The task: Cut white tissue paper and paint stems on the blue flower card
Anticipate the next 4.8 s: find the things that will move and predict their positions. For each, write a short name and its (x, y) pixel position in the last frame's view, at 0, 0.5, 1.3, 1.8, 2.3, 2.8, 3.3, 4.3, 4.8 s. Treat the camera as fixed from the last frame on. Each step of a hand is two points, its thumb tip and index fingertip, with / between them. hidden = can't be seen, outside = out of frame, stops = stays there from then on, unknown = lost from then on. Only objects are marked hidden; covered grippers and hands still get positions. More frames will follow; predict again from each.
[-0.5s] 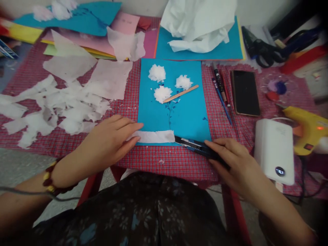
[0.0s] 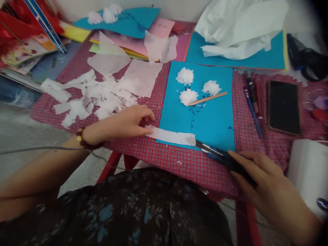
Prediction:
black utility knife: (219, 156) (218, 155) (215, 150) (216, 152) (217, 152) (216, 151) (213, 149) (212, 160) (220, 157)
folded white tissue strip: (167, 136) (169, 135) (166, 137) (175, 137) (180, 138) (180, 140) (181, 140) (177, 141) (178, 142)
left hand: (163, 127)/(163, 123) (164, 133)/(167, 128) (156, 135)/(162, 129) (186, 157)/(191, 144) (184, 146)/(189, 141) (186, 146)/(190, 137) (190, 151)/(195, 136) (189, 150)/(205, 135) (191, 138)/(204, 125)
right hand: (246, 169)/(238, 150) (246, 168)/(237, 150) (246, 163)/(233, 146) (247, 163)/(235, 147) (248, 164)/(236, 148) (246, 161)/(233, 147) (241, 159)/(225, 143) (244, 175)/(233, 156) (246, 168)/(233, 149)

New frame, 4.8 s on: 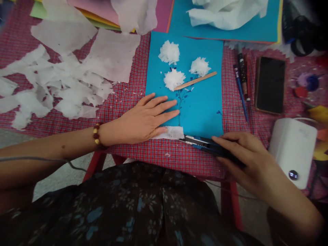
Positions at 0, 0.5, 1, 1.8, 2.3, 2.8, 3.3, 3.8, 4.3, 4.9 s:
black utility knife: (208, 146) (207, 145) (206, 141) (202, 140) (195, 138) (196, 149) (198, 145) (187, 141) (194, 154) (193, 152)
folded white tissue strip: (163, 135) (165, 131) (154, 135) (152, 133) (151, 135) (153, 137) (152, 136) (151, 137) (155, 141) (159, 142)
left hand: (178, 129)/(191, 113) (178, 141)/(189, 116) (176, 123)/(182, 119) (176, 115)/(186, 130) (183, 122)/(189, 132) (181, 126)/(185, 129) (184, 127)/(188, 130) (184, 128)/(188, 130) (182, 129)/(186, 130) (177, 134)/(189, 119)
right hand: (233, 153)/(221, 136) (232, 153)/(219, 137) (229, 147)/(218, 132) (228, 146)/(217, 132) (219, 143)/(206, 130) (221, 155)/(211, 141) (221, 150)/(208, 135) (209, 145)/(197, 132) (217, 160)/(206, 143) (217, 157)/(205, 142)

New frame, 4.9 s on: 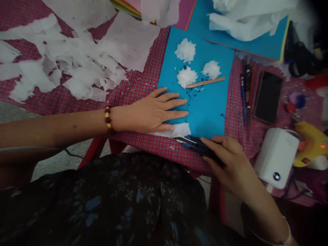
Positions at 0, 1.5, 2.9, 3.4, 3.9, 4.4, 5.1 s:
black utility knife: (196, 147) (197, 132) (193, 129) (188, 141) (196, 140) (201, 141) (209, 136)
folded white tissue strip: (165, 133) (164, 121) hidden (164, 123) (166, 119) (167, 117) hidden
left hand: (183, 127)/(197, 115) (184, 115)/(205, 95) unknown
right hand: (218, 153)/(210, 138) (221, 139)/(211, 124) (214, 132)/(203, 119) (213, 149)/(204, 133) (220, 150)/(214, 135) (227, 153)/(221, 136) (231, 149)/(228, 132)

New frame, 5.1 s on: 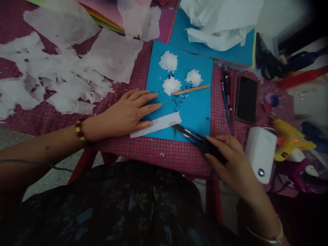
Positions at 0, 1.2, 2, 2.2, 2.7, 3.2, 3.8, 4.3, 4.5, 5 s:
black utility knife: (198, 140) (184, 132) (179, 128) (183, 128) (180, 129) (178, 125) (178, 127) (179, 129) (181, 130) (178, 130)
folded white tissue strip: hidden (156, 125) (157, 122) (155, 121) (152, 122) (146, 121) (149, 121) (157, 125) (159, 126) (159, 124)
right hand: (219, 151)/(214, 136) (208, 135)/(197, 123) (204, 131)/(193, 120) (206, 131)/(196, 119) (204, 132)/(195, 121) (203, 129)/(194, 118) (204, 130)/(194, 120) (203, 132)/(193, 121) (202, 133)/(192, 122) (201, 133)/(190, 122)

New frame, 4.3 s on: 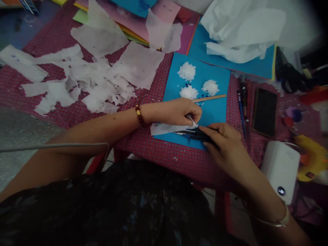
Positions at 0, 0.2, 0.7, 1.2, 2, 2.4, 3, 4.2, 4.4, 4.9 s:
left hand: (199, 121)/(202, 127) (202, 124)/(205, 129) (193, 118)/(193, 115) (162, 128)/(158, 132) (162, 128)/(160, 133) (167, 121)/(161, 131) (167, 133)/(165, 137) (168, 131)/(164, 136) (166, 132)/(169, 128) (162, 135)/(180, 132)

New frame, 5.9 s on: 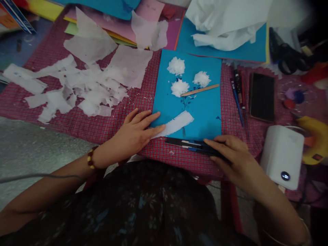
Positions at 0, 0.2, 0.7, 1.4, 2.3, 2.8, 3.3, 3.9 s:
black utility knife: (196, 146) (204, 145) (210, 141) (211, 145) (209, 140) (204, 136) (195, 131) (193, 131)
folded white tissue strip: (172, 126) (170, 126) (170, 126) (192, 116) (182, 118) stops
left hand: (158, 133)/(174, 127) (159, 130)/(172, 123) (185, 118)/(186, 113) (203, 121)/(222, 111) (183, 113)/(190, 110) (183, 113)/(190, 109) (183, 112)/(189, 109) (172, 109)/(187, 120)
right hand: (224, 153)/(214, 140) (230, 155)/(222, 139) (236, 155)/(231, 139) (236, 157)/(232, 141) (234, 152)/(229, 136) (228, 145)/(221, 131) (220, 137)/(209, 124) (217, 136)/(206, 124)

